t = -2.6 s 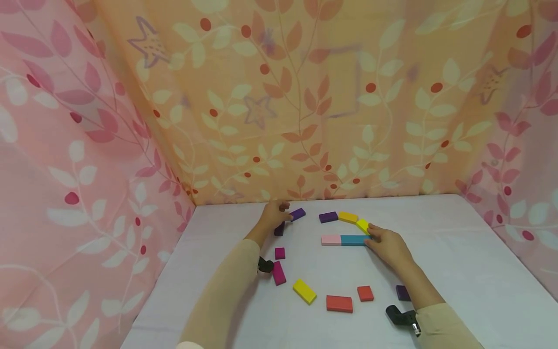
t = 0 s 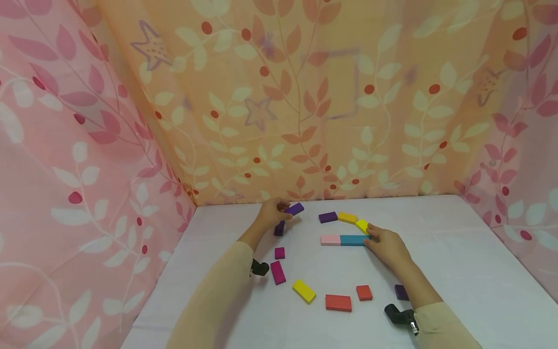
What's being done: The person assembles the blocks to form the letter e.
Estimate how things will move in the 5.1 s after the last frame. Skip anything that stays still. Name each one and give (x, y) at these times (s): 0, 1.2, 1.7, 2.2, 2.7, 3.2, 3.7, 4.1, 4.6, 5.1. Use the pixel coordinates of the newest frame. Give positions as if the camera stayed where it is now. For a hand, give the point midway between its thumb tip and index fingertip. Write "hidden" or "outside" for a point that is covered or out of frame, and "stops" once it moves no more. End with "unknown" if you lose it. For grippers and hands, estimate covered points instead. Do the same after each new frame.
violet rectangular block: (295, 209) (310, 222) stops
left hand: (290, 212) (307, 224) stops

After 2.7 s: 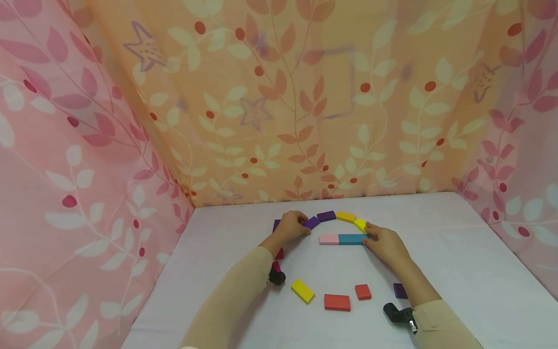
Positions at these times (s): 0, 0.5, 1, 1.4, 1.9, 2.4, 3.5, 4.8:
left hand: (309, 226) (308, 225) (308, 224) (308, 224) (308, 224) (308, 225) (286, 214) (278, 228)

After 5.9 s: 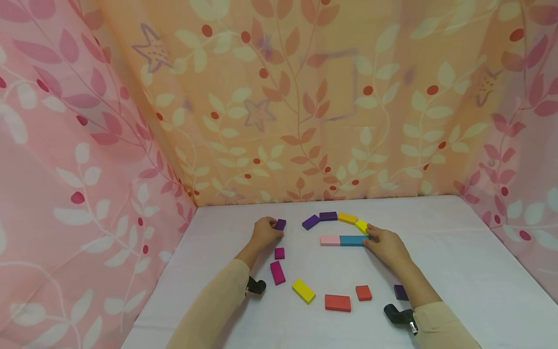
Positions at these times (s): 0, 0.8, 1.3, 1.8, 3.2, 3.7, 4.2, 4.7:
dark purple rectangular block: (280, 225) (292, 229) (299, 232) stops
left hand: (278, 229) (290, 232) (298, 236) (302, 239) stops

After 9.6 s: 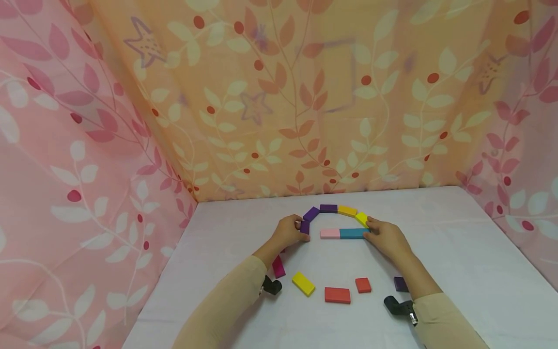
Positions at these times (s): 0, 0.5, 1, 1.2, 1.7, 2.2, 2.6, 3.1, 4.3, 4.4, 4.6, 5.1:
small magenta square block: (281, 250) (281, 250) (281, 250) (281, 250) (281, 250) (281, 250) (281, 250) (279, 247) (281, 243) (282, 242) (287, 237) (300, 229)
left hand: (305, 230) (306, 230) (306, 230) (306, 230) (300, 226) (289, 233) (280, 239) (277, 245) (280, 241) (281, 240) (286, 236) (299, 229)

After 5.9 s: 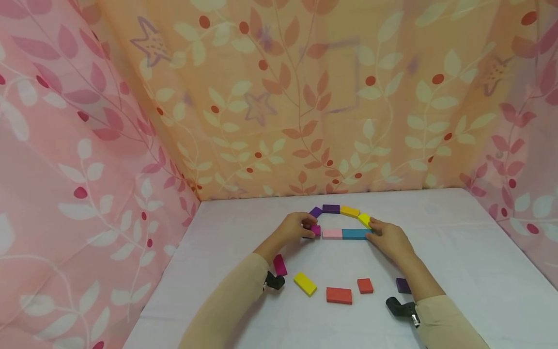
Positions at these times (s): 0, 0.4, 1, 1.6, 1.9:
left hand: (316, 230) (317, 232) (317, 231) (314, 226) (309, 218)

